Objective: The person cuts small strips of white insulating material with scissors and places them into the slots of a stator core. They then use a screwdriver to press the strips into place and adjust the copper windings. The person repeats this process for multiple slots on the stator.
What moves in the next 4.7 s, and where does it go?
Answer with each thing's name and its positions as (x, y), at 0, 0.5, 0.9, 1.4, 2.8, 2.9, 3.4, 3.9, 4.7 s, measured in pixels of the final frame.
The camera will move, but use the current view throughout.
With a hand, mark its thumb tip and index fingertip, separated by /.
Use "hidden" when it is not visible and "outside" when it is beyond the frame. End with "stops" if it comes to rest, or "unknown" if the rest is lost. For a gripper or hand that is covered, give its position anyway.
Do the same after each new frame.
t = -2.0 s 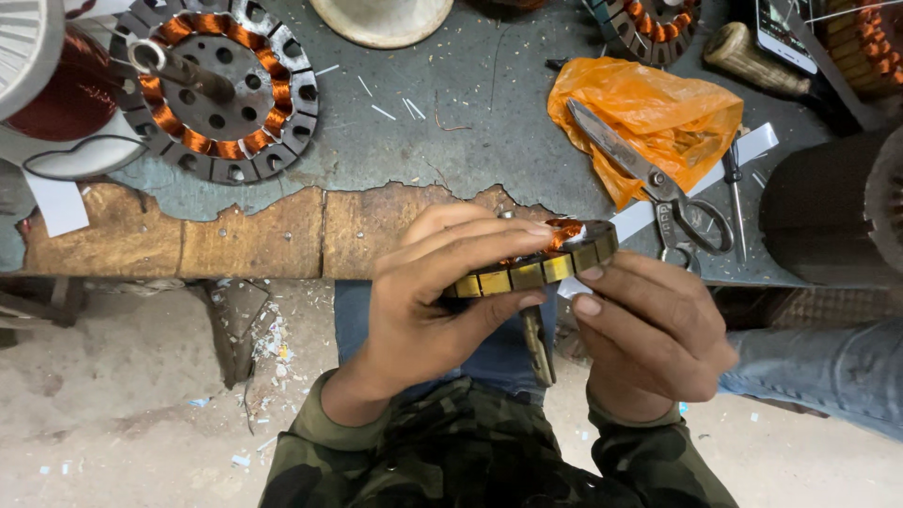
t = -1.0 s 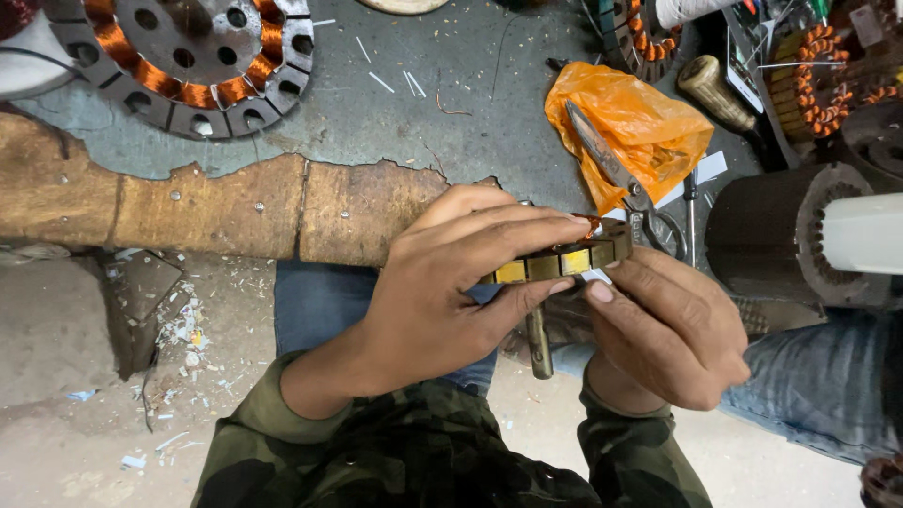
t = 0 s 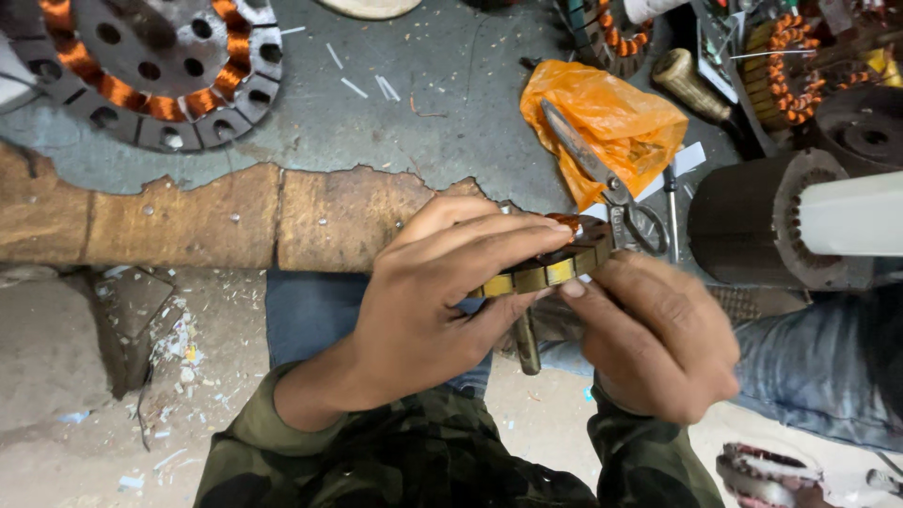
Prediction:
copper-wound stator with shaft: (533, 265) (527, 262) (528, 277) (535, 285) (496, 313) (494, 310) (503, 307) (503, 308) (505, 284)
small white insulation piece: (583, 279) (566, 273) (559, 296) hidden hidden hidden hidden hidden hidden
left hand: (530, 296)/(557, 232) (525, 287)/(545, 225) (525, 302)/(548, 242) (524, 311)/(555, 248) (488, 366)/(502, 306) (487, 363)/(501, 303) (500, 366)/(519, 312) (507, 354)/(511, 293) (516, 318)/(521, 253)
right hand: (586, 294)/(579, 276) (578, 301)/(564, 274) (582, 311)/(571, 291) (593, 309)/(581, 293) (517, 344)/(535, 311) (517, 322)/(532, 305) (518, 308)/(536, 300) (523, 305)/(552, 285) (517, 293)/(554, 292)

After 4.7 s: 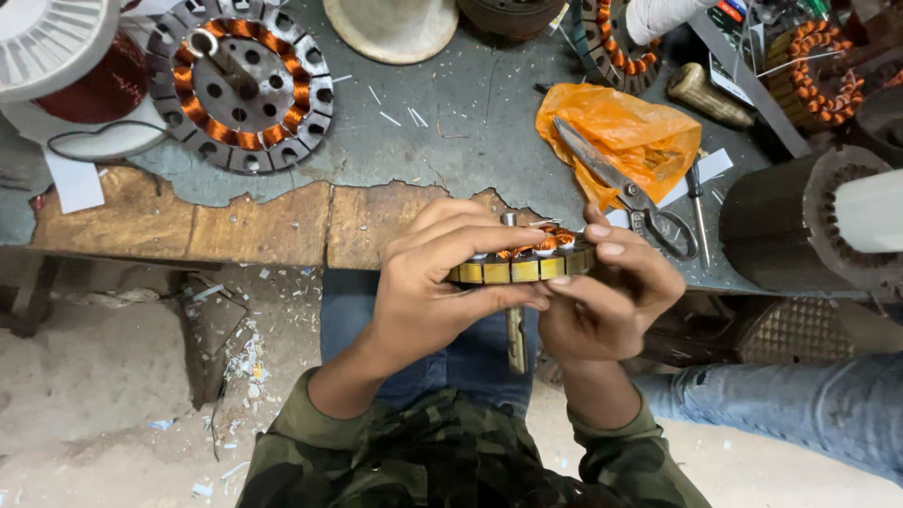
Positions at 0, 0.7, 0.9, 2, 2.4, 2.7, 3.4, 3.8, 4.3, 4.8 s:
copper-wound stator with shaft: (516, 262) (516, 293) (514, 291) (506, 256) (513, 262) (485, 204) (458, 173) stops
large metal scissors: (632, 195) (632, 195) (632, 195) (632, 195) (632, 195) (632, 195) (629, 207) (632, 209) (696, 302) (561, 337)
long white insulation strip: (674, 189) (674, 189) (674, 189) (674, 189) (674, 189) (674, 189) (674, 189) (630, 231) (670, 211) (658, 216)
left hand: (531, 297)/(530, 234) (520, 334)/(528, 291) (508, 334)/(526, 292) (515, 292)/(516, 227) (524, 281)/(523, 234) (489, 224)/(477, 165) (435, 221)/(435, 210) (557, 292)/(579, 269) (595, 274)/(608, 252) (600, 247)/(603, 218)
right hand: (532, 275)/(566, 273) (528, 316)/(575, 323) (522, 323)/(572, 328) (541, 251)/(557, 266) (542, 257)/(564, 262) (542, 236)/(547, 213) (660, 284)/(652, 236) (662, 283)/(678, 220) (646, 326)/(695, 293) (552, 415)/(541, 321)

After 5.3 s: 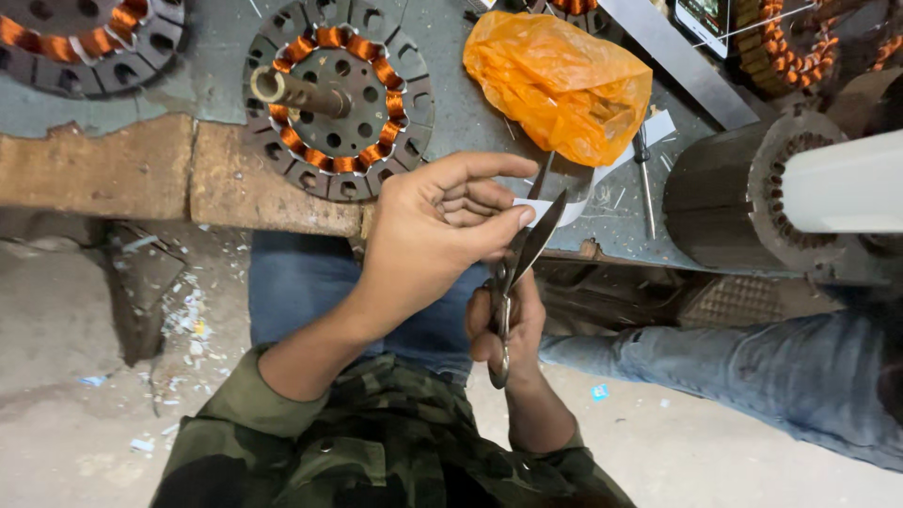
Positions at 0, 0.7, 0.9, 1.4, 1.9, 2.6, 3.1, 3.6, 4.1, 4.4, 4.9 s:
copper-wound stator with shaft: (337, 100) (337, 100) (337, 100) (337, 100) (337, 100) (337, 100) (337, 100) (337, 100) (330, 96) (324, 111) (387, 229)
large metal scissors: (508, 275) (517, 272) (518, 276) (490, 275) (493, 274) (549, 147) (534, 148) stops
long white insulation strip: (600, 172) (585, 157) (539, 150) stops
small white insulation piece: hidden hidden (512, 210) (481, 213) (477, 212) (405, 244) (413, 250) hidden hidden hidden (454, 269)
left hand: (521, 214)/(528, 169) (522, 218)/(537, 185) (503, 217)/(522, 178) (480, 223)/(489, 168) (474, 225)/(481, 168) (388, 247)/(405, 225) (392, 254)/(401, 227) (206, 148)/(172, 104) (299, 94)/outside (308, 102)/(272, 9) (373, 267)/(362, 184)
right hand: (478, 351)/(492, 248) (474, 319)/(507, 245) (486, 356)/(513, 240) (438, 332)/(475, 251) (454, 321)/(476, 254) (533, 226)/(579, 122) (441, 265)/(443, 223) (353, 149)/(346, 135) (379, 143)/(379, 131) (446, 207)/(459, 200) (459, 270)/(473, 281)

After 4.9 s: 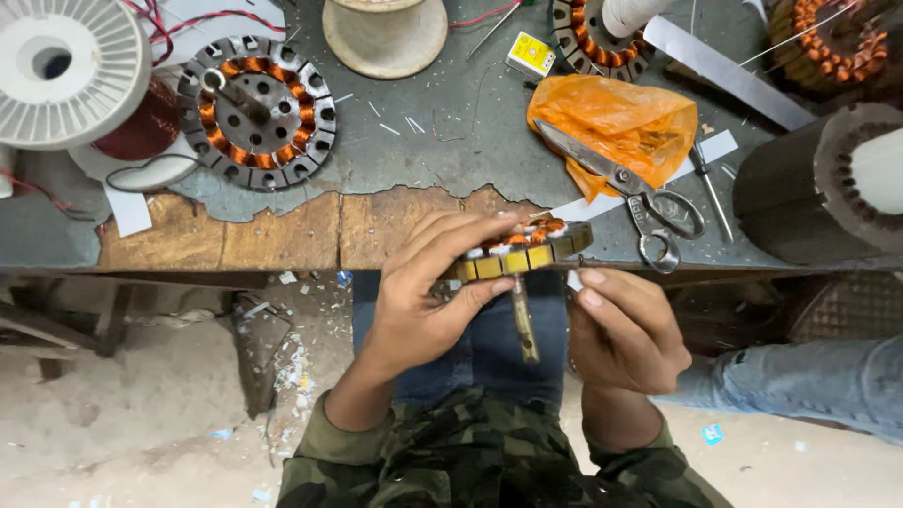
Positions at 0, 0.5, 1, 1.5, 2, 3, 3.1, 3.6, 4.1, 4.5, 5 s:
copper-wound stator with shaft: (519, 253) (520, 259) (530, 255) (511, 253) (493, 244) (504, 221) (502, 218) (506, 216) (511, 221) (510, 221) (514, 232)
black-handled screwdriver: (705, 176) (705, 176) (705, 176) (705, 176) (718, 185) (733, 245) (733, 235) (636, 192) (644, 227) (724, 225) (681, 279)
small white insulation piece: (574, 281) (549, 287) (567, 278) hidden hidden hidden hidden hidden hidden hidden hidden
left hand: (512, 283)/(506, 218) (517, 293)/(515, 224) (537, 285)/(546, 225) (519, 276)/(521, 224) (496, 271)/(489, 217) (509, 252)/(502, 187) (512, 249)/(504, 184) (514, 244)/(510, 184) (521, 233)/(518, 191) (520, 233)/(519, 192) (525, 241)/(517, 199)
right hand: (577, 282)/(594, 288) (547, 290)/(552, 295) (555, 292)/(570, 289) (672, 487)/(642, 462) (727, 198)/(738, 185) (697, 251)/(754, 219) (696, 240)/(758, 204) (593, 188)/(684, 161) (604, 219)/(680, 210) (699, 235)/(767, 204) (640, 240)/(699, 246)

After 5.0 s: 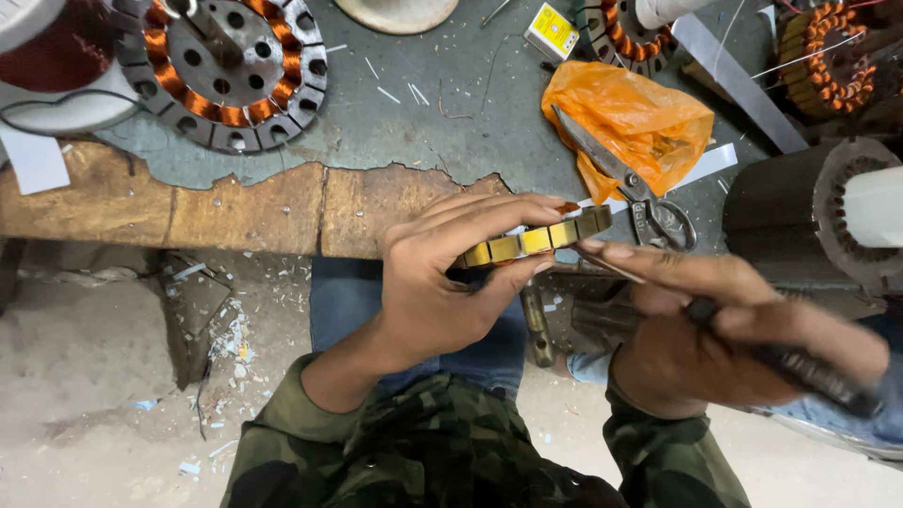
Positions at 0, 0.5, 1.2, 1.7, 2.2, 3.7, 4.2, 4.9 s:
copper-wound stator with shaft: (528, 240) (518, 239) (521, 247) (523, 258) (526, 247) (542, 256) (536, 264) (495, 277)
black-handled screwdriver: (705, 313) (810, 265) (701, 178) stops
small white insulation piece: hidden hidden hidden (617, 361) (577, 280) (588, 271) (565, 283) (567, 301)
left hand: (544, 255)/(546, 210) (527, 253)/(534, 207) (524, 268)/(529, 221) (531, 279)/(530, 234) (535, 269)/(539, 223) (553, 282)/(563, 227) (531, 293)/(548, 237) (489, 302)/(509, 250)
right hand: (661, 264)/(725, 281) (730, 223)/(759, 218) (724, 454)/(752, 445) (621, 384)/(647, 376) (568, 284)/(590, 294) (584, 287)/(589, 272) (565, 302)/(566, 280) (572, 350)/(577, 312)

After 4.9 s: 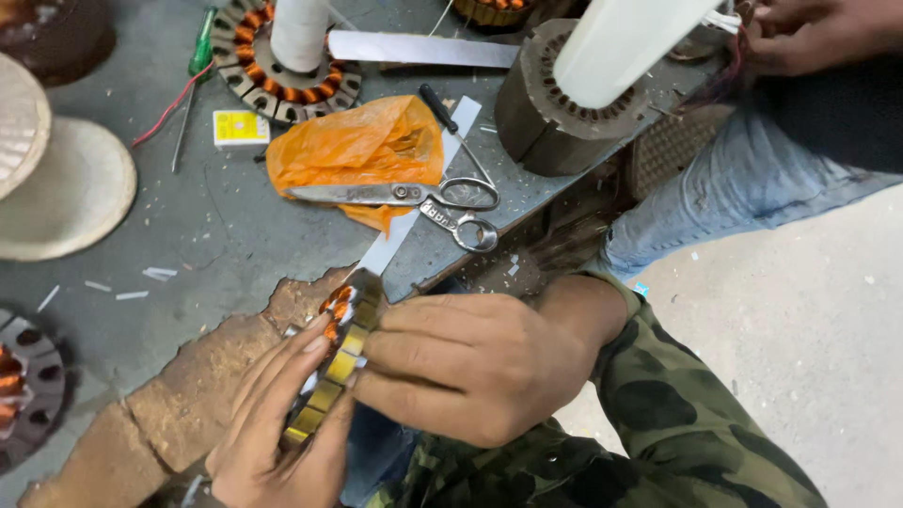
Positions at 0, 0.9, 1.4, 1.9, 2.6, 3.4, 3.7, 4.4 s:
copper-wound stator with shaft: (333, 360) (369, 371) (373, 370) (378, 366) (357, 368) (313, 303) (260, 292) (252, 300)
left hand: (354, 378)/(318, 335) (344, 467)/(356, 380) (350, 463)/(369, 384) (389, 427)/(369, 381) (393, 397)/(355, 359) (346, 327)/(296, 281) (270, 281)/(180, 253) (274, 356)/(272, 343)
right hand: (404, 393)/(369, 370) (432, 419)/(414, 342) (429, 430)/(419, 341) (443, 428)/(421, 338) (376, 356)/(392, 313) (354, 281)/(353, 280) (467, 204)/(456, 188) (482, 242)/(454, 205)

